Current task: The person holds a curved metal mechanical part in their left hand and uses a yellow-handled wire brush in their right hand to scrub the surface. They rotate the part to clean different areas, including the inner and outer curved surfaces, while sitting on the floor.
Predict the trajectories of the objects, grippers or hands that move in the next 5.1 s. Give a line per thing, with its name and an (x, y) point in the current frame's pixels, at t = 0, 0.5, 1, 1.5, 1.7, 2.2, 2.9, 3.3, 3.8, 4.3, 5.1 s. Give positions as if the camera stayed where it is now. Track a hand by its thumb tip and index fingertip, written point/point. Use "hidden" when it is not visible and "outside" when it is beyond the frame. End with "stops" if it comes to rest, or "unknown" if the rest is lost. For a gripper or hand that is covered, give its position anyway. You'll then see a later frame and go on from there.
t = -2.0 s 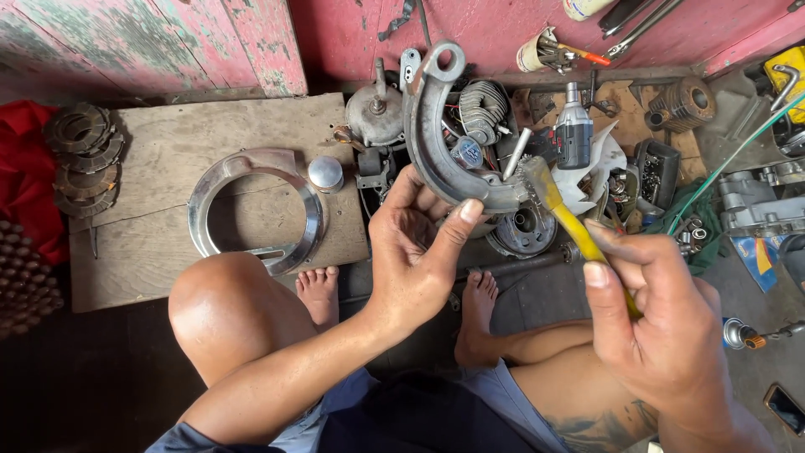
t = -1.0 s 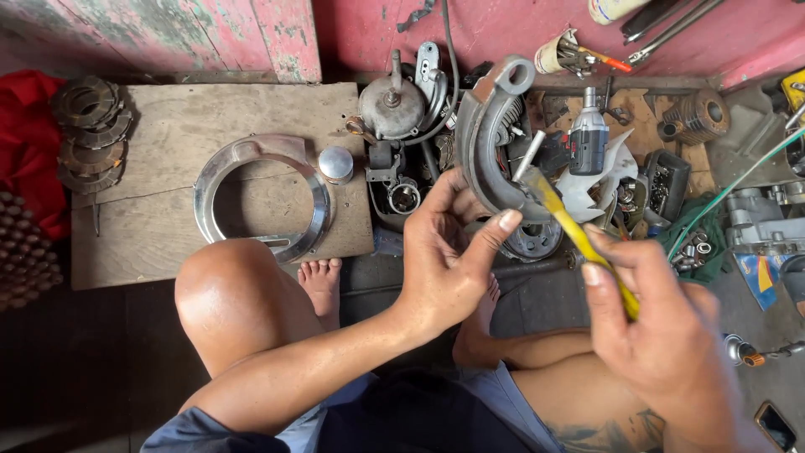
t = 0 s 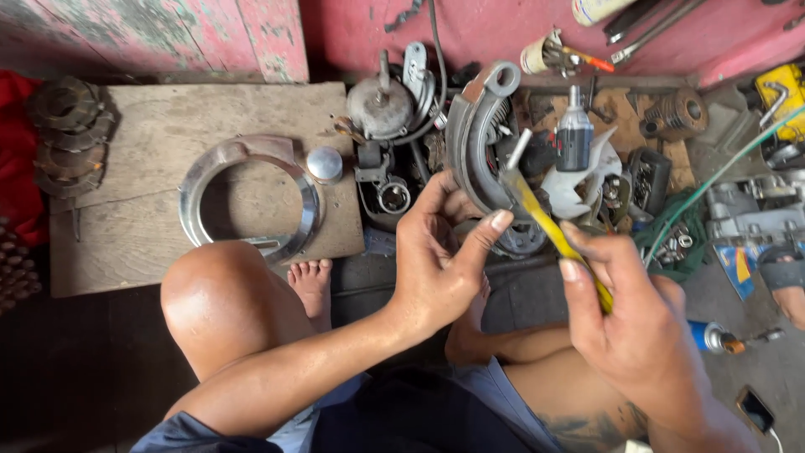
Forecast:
curved metal brake shoe: (468, 148) (466, 152) (473, 147) (473, 149) (464, 132) (472, 147) (456, 132) (486, 152) (544, 204) (494, 179) (432, 154)
yellow-handled wire brush: (557, 239) (564, 232) (564, 226) (559, 234) (571, 241) (578, 239) (603, 253) (597, 256) (606, 287) (585, 265) (534, 261)
left hand: (506, 214)/(495, 186) (506, 215)/(491, 208) (513, 213)/(499, 193) (509, 215)/(499, 185) (505, 207)/(490, 179) (511, 215)/(494, 192) (495, 218)/(473, 181) (500, 232)/(483, 186) (510, 263)/(502, 221) (499, 217)/(501, 199) (421, 123)/(457, 180)
right hand: (571, 272)/(574, 241) (581, 268)/(583, 243) (578, 261)/(584, 233) (572, 270)/(575, 246) (587, 277)/(590, 251) (596, 269)/(601, 243) (626, 272)/(630, 246) (629, 273)/(629, 260) (645, 300)/(635, 288) (617, 293)/(609, 270) (554, 287)/(550, 239)

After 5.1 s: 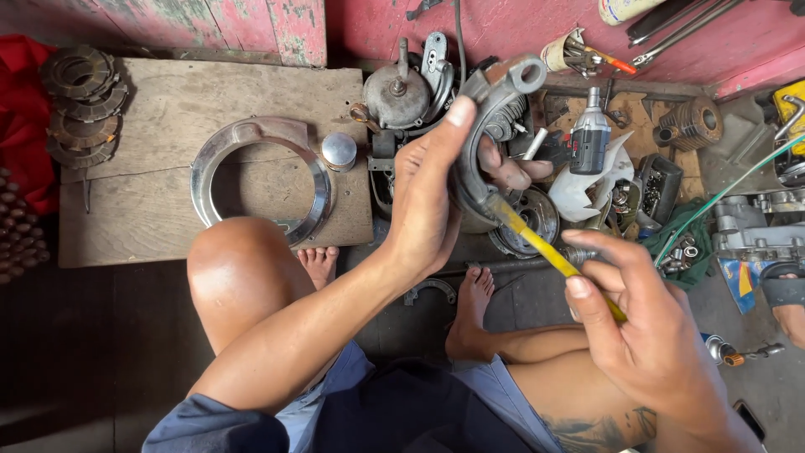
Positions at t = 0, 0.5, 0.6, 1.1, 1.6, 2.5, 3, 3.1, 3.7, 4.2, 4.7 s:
curved metal brake shoe: (470, 141) (473, 138) (471, 138) (475, 133) (453, 141) (462, 141) (469, 143) (478, 145) (462, 142) (453, 130) (439, 130)
yellow-handled wire brush: (556, 258) (538, 259) (530, 259) (520, 253) (536, 252) (547, 259) (550, 259) (543, 262) (608, 287) (540, 262) (629, 240)
left hand: (463, 109)/(493, 170) (460, 98)/(511, 158) (456, 98)/(505, 154) (453, 99)/(504, 152) (432, 93)/(480, 140) (443, 102)/(498, 152) (448, 100)/(505, 153) (458, 105)/(516, 162) (423, 112)/(504, 170) (431, 99)/(489, 159) (408, 74)/(474, 123)
right hand: (576, 285)/(574, 237) (563, 299)/(553, 259) (546, 303)/(542, 272) (536, 287)/(528, 259) (554, 286)/(550, 267) (565, 294)/(561, 278) (563, 293)/(562, 285) (556, 293)/(554, 277) (633, 320)/(631, 287) (555, 299)/(558, 277) (632, 270)/(659, 229)

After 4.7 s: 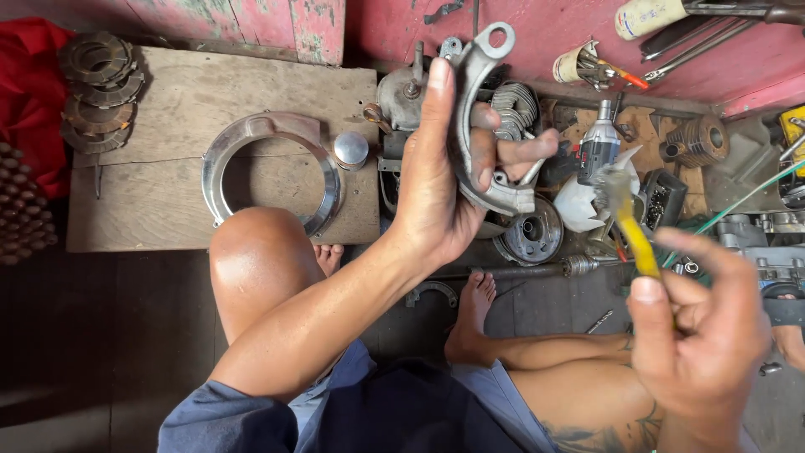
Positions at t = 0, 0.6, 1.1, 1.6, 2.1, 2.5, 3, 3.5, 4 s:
curved metal brake shoe: (462, 132) (525, 193) (531, 237) (524, 220) (533, 279) (550, 356) (561, 297) (545, 284) (541, 285)
yellow-handled wire brush: (642, 249) (615, 234) (635, 279) (634, 273) (631, 262) (577, 336) (650, 284) (574, 267) (583, 258)
left hand: (435, 75)/(497, 127) (515, 135)/(562, 148) (599, 350)/(608, 230) (573, 241)/(577, 235) (600, 339)/(569, 273) (542, 394)/(496, 351) (588, 279)/(593, 234) (569, 263)/(585, 232) (569, 264)/(577, 247)
right hand: (644, 279)/(672, 240) (563, 261)/(581, 234) (593, 305)/(602, 272) (589, 297)/(596, 260) (611, 302)/(582, 273) (584, 362)/(541, 331) (674, 314)/(681, 273) (606, 300)/(585, 267) (615, 283)/(586, 246)

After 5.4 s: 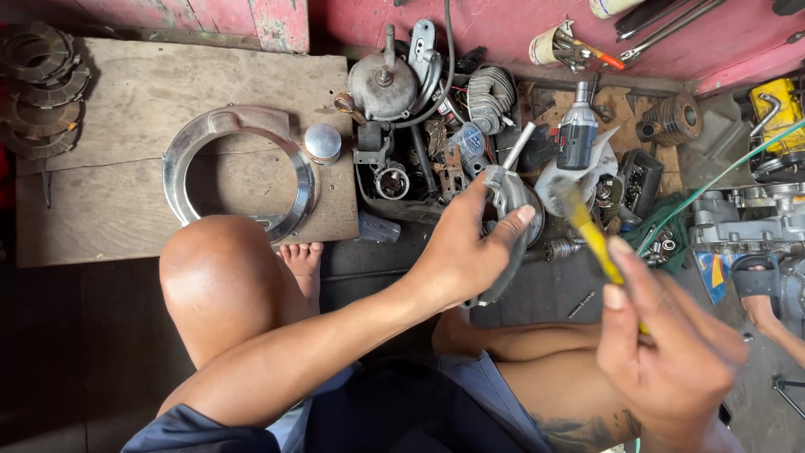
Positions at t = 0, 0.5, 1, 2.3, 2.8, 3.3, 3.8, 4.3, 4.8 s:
curved metal brake shoe: (509, 239) (512, 252) (506, 244) (508, 233) (500, 222) (507, 233) (503, 229) (507, 230) (510, 234)
yellow-handled wire brush: (604, 255) (559, 240) (560, 244) (555, 248) (544, 237) (554, 233) (552, 233) (555, 231) (554, 225)
left hand: (525, 207)/(521, 206) (537, 227)/(536, 212) (538, 225)/(542, 199) (530, 229)/(531, 212) (515, 217)/(516, 200) (536, 222)/(534, 200) (528, 213)/(526, 178) (534, 216)/(533, 191) (540, 219)/(539, 194)
right hand: (620, 284)/(625, 247) (585, 274)/(568, 238) (587, 273)/(572, 240) (581, 290)/(568, 250) (568, 276)/(560, 237) (576, 262)/(567, 231) stops

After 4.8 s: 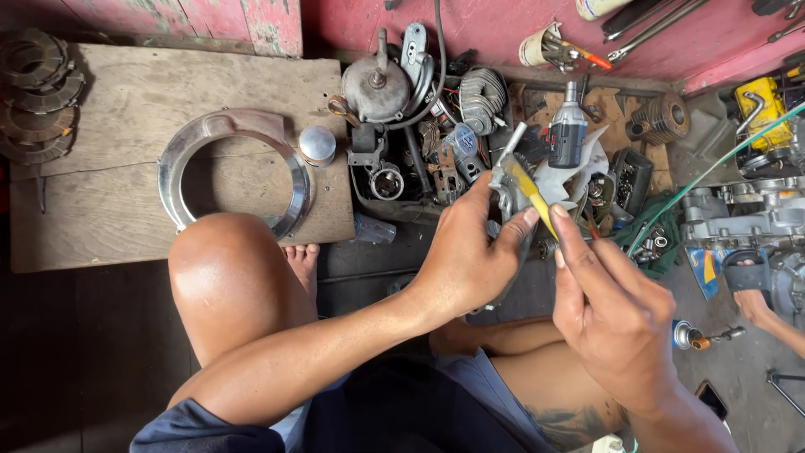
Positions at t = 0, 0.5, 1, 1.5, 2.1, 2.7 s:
yellow-handled wire brush: (546, 216) (543, 226) (549, 225) (547, 223) (549, 224) (557, 231)

